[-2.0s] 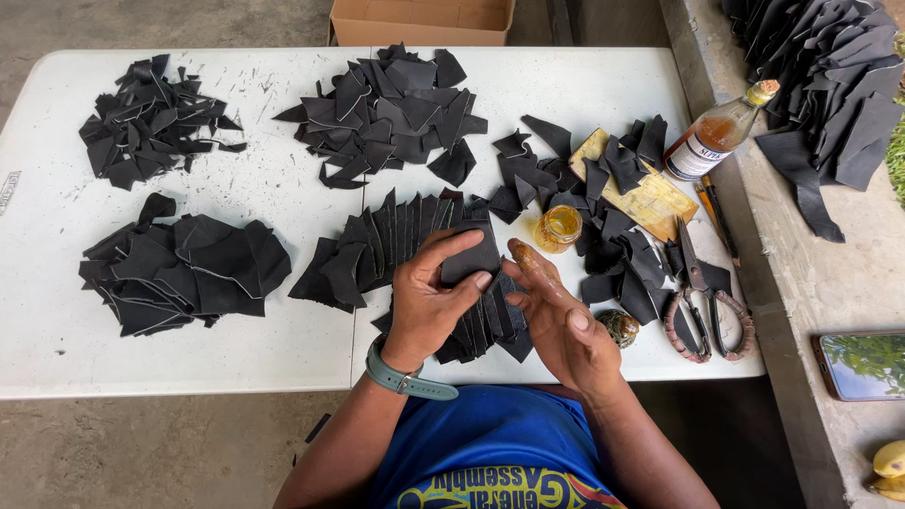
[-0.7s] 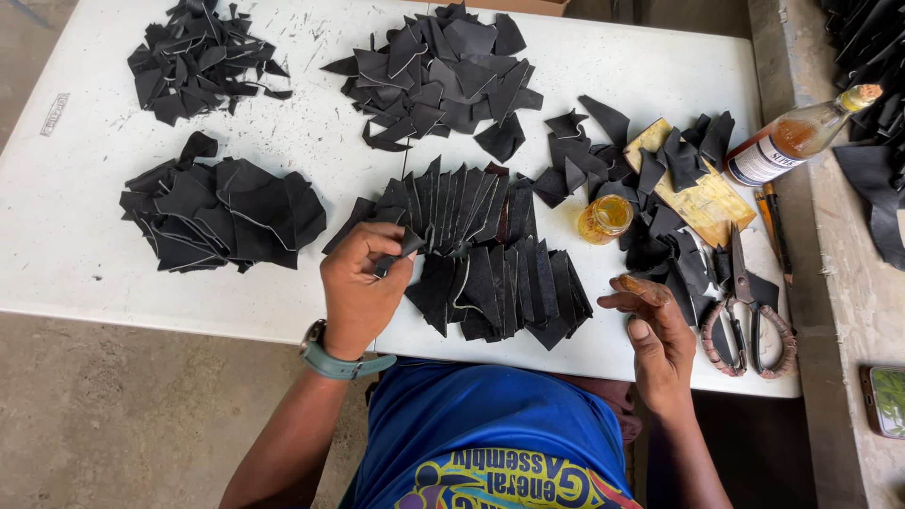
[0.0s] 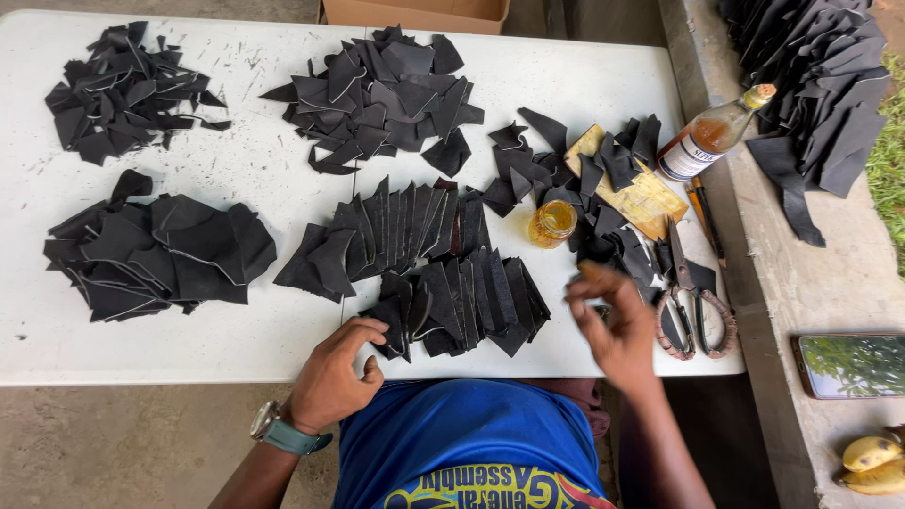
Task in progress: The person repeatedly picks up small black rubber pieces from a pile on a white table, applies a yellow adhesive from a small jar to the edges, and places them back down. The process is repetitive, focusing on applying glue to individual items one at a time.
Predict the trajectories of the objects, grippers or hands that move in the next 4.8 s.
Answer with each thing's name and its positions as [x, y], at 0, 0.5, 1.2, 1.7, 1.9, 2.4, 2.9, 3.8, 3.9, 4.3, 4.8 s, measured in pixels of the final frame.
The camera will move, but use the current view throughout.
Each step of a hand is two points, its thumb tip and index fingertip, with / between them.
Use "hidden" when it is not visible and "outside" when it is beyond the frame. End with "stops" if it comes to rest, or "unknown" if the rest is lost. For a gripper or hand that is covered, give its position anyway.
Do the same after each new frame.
wide notched black rubber piece: [516, 170] [516, 170] [549, 181] [502, 203] [506, 213] [481, 215] [482, 219] [471, 218] [471, 218] [469, 223] [460, 231]
left hand: [374, 360]/[380, 341] [361, 339]/[352, 313] [461, 219]/[446, 172] [509, 224]/[502, 192] [472, 199]/[493, 192] [480, 225]/[469, 190] [449, 220]/[432, 168] [472, 236]/[432, 174] [479, 247]/[434, 174] [475, 243]/[467, 199] [467, 247]/[462, 225]
right hand: [574, 303]/[584, 268] [541, 173]/[549, 91] [591, 168]/[620, 81] [602, 210]/[625, 166] [589, 239]/[602, 191] [563, 243]/[560, 211] [553, 241]/[554, 216] [554, 242]/[553, 214] [554, 241]/[554, 205] [555, 242]/[567, 194] [559, 234]/[582, 197]

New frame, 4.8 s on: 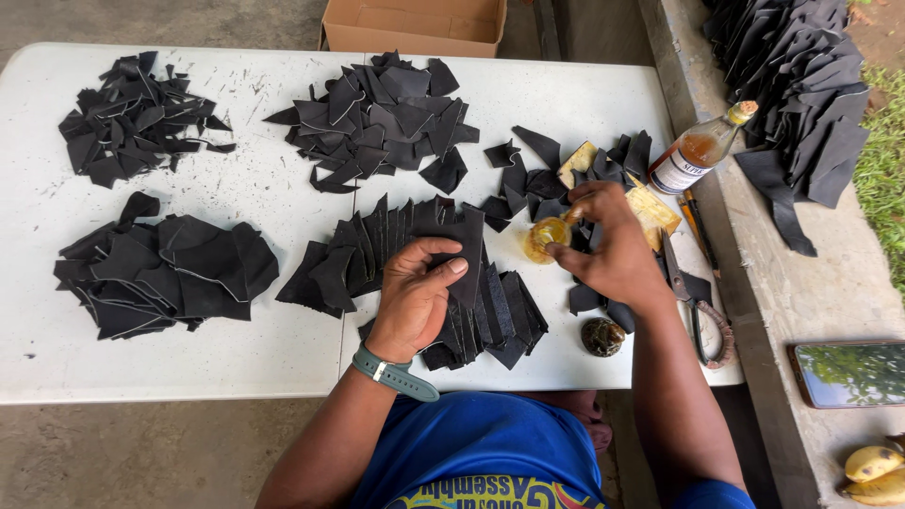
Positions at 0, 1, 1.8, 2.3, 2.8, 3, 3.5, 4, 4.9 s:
wide notched black rubber piece: [455, 252] [480, 257] [470, 230] [487, 263] [491, 275] [491, 280] [488, 255] [483, 250] [467, 242]
left hand: [461, 268]/[456, 246] [486, 289]/[487, 235] [474, 265]/[469, 204] [475, 287]/[489, 233] [477, 297]/[496, 247] [476, 297]/[496, 247] [489, 289]/[493, 232] [488, 276]/[488, 223] [479, 268]/[469, 215]
right hand: [550, 253]/[571, 217] [556, 324]/[524, 233] [511, 353]/[500, 270] [538, 357]/[536, 292] [571, 243]/[587, 175] [536, 296]/[536, 235] [550, 287]/[551, 211] [520, 313]/[515, 234] [567, 366]/[529, 334]

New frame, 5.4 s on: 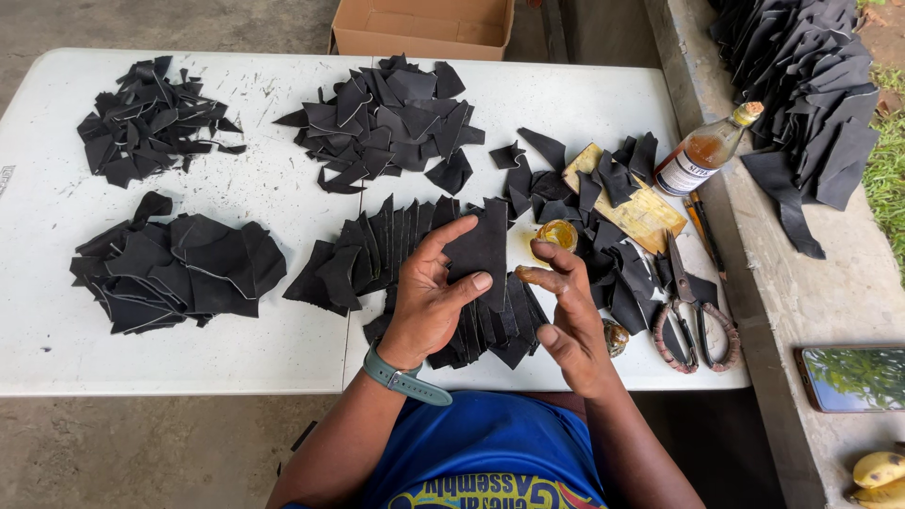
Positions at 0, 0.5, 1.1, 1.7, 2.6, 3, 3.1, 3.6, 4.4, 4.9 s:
wide notched black rubber piece: [478, 252] [494, 266] [377, 230] [341, 274] stops
tapered black rubber piece: hidden hidden hidden [529, 183] [565, 176] [516, 208] [510, 213] [516, 238] [512, 248] [498, 239]
left hand: [490, 279]/[479, 219] [496, 290]/[484, 224] [375, 236]/[367, 217] [304, 282]/[337, 270] [456, 270]/[461, 250] [515, 224]/[504, 217] [503, 223]/[484, 203] [510, 255]/[515, 209] [514, 267]/[518, 218] [503, 255]/[504, 204]
right hand: [543, 333]/[522, 278] [583, 334]/[561, 284] [665, 290]/[674, 249] [625, 222]/[653, 176] [554, 190]/[590, 105] [534, 254]/[558, 198] [534, 258]/[559, 203] [596, 285]/[564, 206] [565, 297]/[538, 223] [532, 315]/[526, 247]

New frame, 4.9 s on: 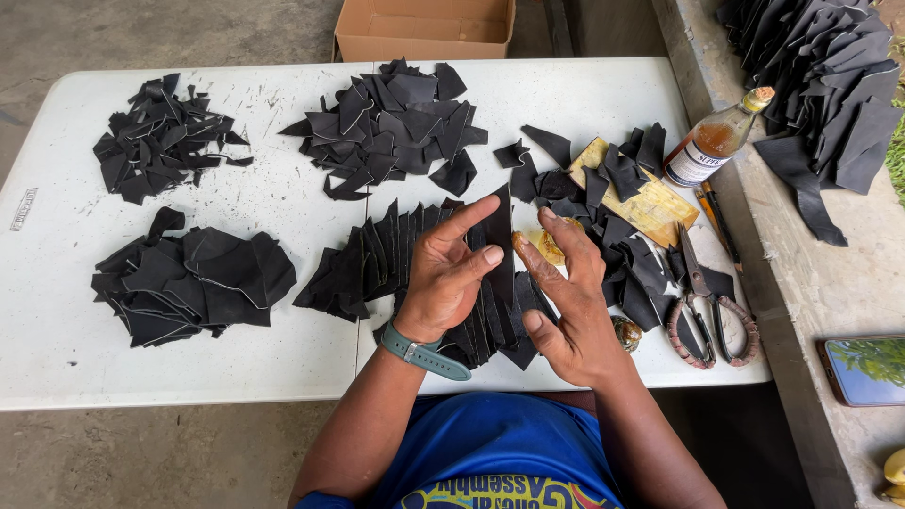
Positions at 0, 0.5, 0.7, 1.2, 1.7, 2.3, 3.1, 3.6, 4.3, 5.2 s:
tapered black rubber piece: [493, 238] [484, 235] [490, 234] [483, 219] [491, 221] [494, 237] [494, 270] [491, 263] [468, 247] [355, 241]
left hand: [498, 254]/[496, 202] [483, 252]/[485, 221] [498, 272]/[497, 219] [496, 255]/[483, 192] [502, 259]/[490, 179] [485, 280]/[500, 200] [481, 304]/[504, 227] [479, 298]/[496, 223] [482, 270]/[476, 205] [334, 239]/[340, 234]
right hand: [527, 315]/[519, 245] [589, 338]/[549, 275] [573, 319]/[517, 255] [537, 330]/[516, 257] [522, 335]/[522, 275] [539, 383]/[521, 332] [543, 277]/[546, 211] [510, 342]/[505, 286] [504, 405]/[491, 359] [566, 340]/[576, 291]

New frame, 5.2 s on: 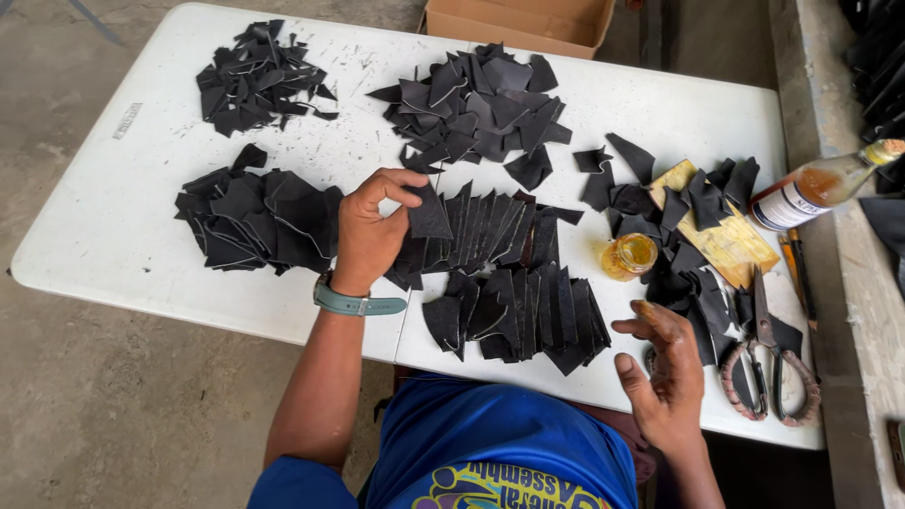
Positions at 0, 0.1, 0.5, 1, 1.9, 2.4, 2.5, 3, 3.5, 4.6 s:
tapered black rubber piece: [427, 213] [410, 218] [402, 251] [409, 241] stops
long triangular black rubber piece: [633, 157] [633, 157] [633, 157] [651, 108] [581, 205] hidden hidden hidden [661, 207] [617, 258]
left hand: [405, 207]/[414, 204] [392, 216]/[401, 215] [382, 242]/[407, 243] [405, 198]/[399, 175] [572, 242]/[581, 225] [614, 271]/[627, 229] [620, 274]/[631, 229] [615, 268]/[632, 227] [658, 232]/[672, 198] [603, 273]/[625, 216]
right hand: [618, 357]/[640, 310] [641, 340]/[670, 295] [663, 174]/[693, 120] [676, 121]/[717, 53] [631, 266]/[631, 247] [620, 275]/[630, 253] [626, 279]/[632, 260] [652, 258]/[666, 223] [806, 321]/[769, 213] [670, 327]/[656, 230]

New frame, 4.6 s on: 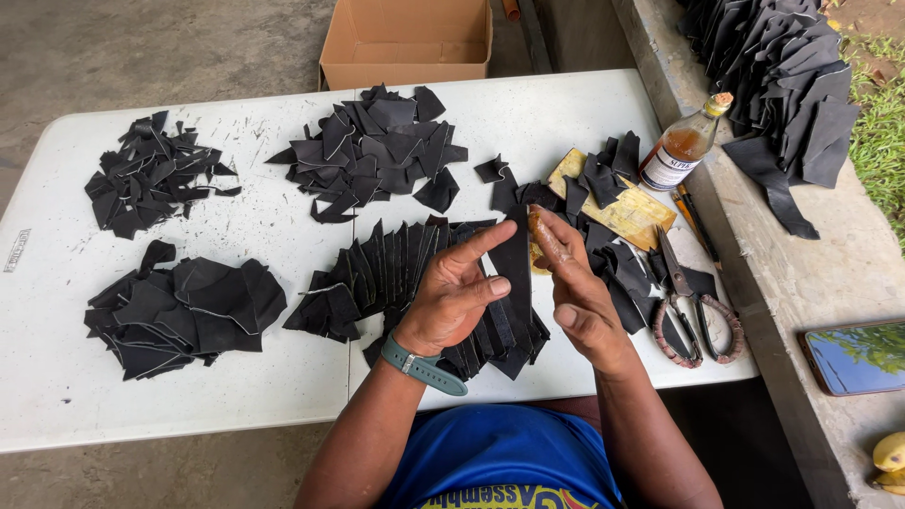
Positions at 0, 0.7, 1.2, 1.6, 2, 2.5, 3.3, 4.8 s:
long triangular black rubber piece: [512, 269] [493, 226] [486, 226] [490, 265] [501, 281] [490, 279] [489, 291] [409, 250]
left hand: [506, 286]/[510, 229] [496, 266]/[484, 194] [491, 256]/[478, 185] [480, 286]/[489, 229] [487, 306]/[504, 244] [482, 294]/[493, 237] [479, 306]/[496, 253] [405, 263]/[373, 211]
right hand: [562, 321]/[533, 237] [527, 334]/[524, 258] [524, 337]/[522, 277] [558, 376]/[550, 315] [535, 326]/[525, 269] [520, 346]/[503, 292] [521, 317]/[505, 269] [588, 316]/[593, 271]

